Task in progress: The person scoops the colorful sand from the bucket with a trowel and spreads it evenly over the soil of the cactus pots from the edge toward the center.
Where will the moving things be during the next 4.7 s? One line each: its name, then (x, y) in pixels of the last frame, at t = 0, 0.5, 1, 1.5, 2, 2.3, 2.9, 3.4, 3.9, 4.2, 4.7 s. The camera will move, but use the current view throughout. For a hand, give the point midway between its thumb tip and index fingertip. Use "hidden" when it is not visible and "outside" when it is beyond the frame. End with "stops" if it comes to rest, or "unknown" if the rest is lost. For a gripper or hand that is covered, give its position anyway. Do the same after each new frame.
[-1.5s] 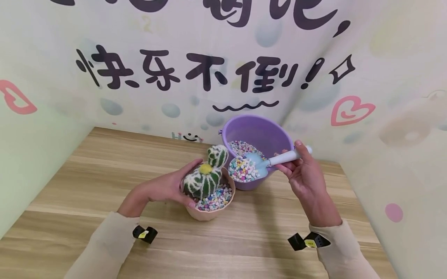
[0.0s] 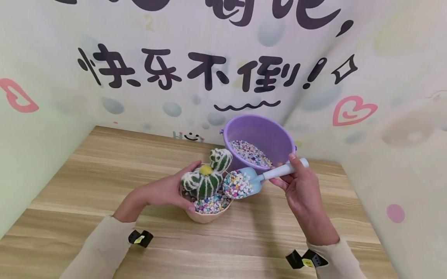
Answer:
light blue trowel: (258, 178) (257, 178) (256, 177) (255, 175) (256, 175) (256, 175) (256, 175) (256, 172) (254, 170) (255, 169) (259, 162)
right hand: (288, 156) (287, 157) (284, 157) (282, 153) (282, 152) (281, 153) (283, 155) (281, 154) (276, 153) (281, 145) (287, 138)

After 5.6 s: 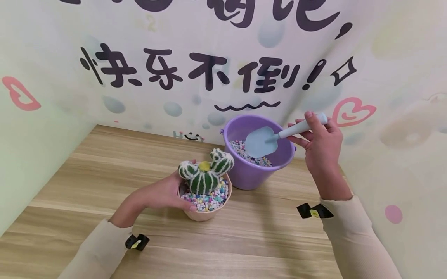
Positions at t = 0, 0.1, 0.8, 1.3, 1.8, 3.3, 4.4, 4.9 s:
light blue trowel: (277, 136) (278, 136) (277, 133) (270, 136) (269, 137) (266, 138) (264, 144) (264, 145)
right hand: (305, 114) (305, 114) (281, 114) (273, 119) (272, 123) (271, 123) (274, 121) (274, 121)

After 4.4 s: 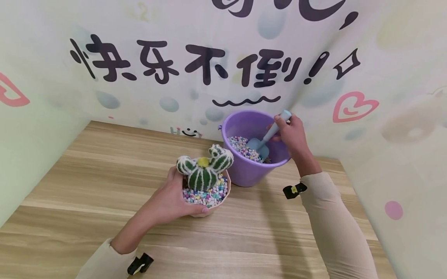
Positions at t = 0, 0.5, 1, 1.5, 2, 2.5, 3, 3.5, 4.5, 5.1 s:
light blue trowel: (264, 140) (264, 141) (263, 142) (262, 142) (264, 142) (263, 139) (265, 135) (268, 132) stops
right hand: (274, 117) (274, 116) (275, 116) (273, 114) (276, 114) (278, 113) (284, 111) (289, 110) (293, 109) (294, 109)

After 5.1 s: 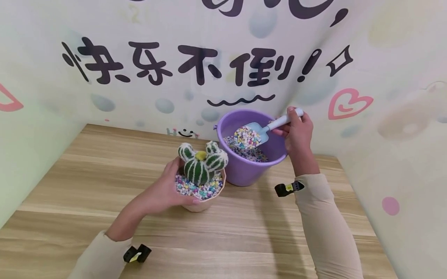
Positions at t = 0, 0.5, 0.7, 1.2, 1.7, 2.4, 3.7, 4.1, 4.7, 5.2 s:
light blue trowel: (265, 129) (265, 129) (265, 129) (265, 129) (269, 130) (268, 142) (254, 151) (254, 150) stops
right hand: (288, 108) (289, 107) (288, 107) (289, 107) (291, 110) (296, 119) (283, 127) (284, 127) (285, 124) (285, 121)

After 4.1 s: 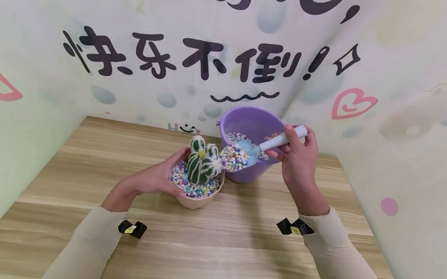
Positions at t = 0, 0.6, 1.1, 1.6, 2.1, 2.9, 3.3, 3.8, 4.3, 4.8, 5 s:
light blue trowel: (258, 148) (258, 146) (258, 145) (258, 143) (258, 140) (256, 139) (255, 137) (273, 122) (278, 122) stops
right hand: (289, 126) (290, 123) (290, 120) (291, 116) (290, 113) (284, 109) (283, 108) (306, 90) (304, 88) (298, 86) (293, 90)

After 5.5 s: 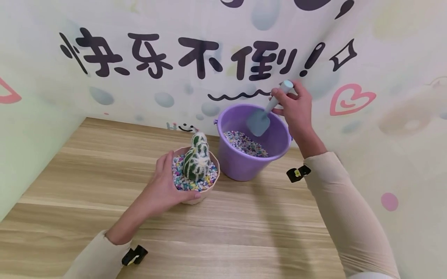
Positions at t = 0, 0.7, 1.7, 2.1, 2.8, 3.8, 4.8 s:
light blue trowel: (266, 112) (252, 119) (250, 126) (252, 128) stops
left hand: (186, 170) (183, 166) (183, 163) (182, 162) (183, 161) (183, 166) (182, 161)
right hand: (275, 88) (259, 100) (256, 107) (260, 106) (266, 105) stops

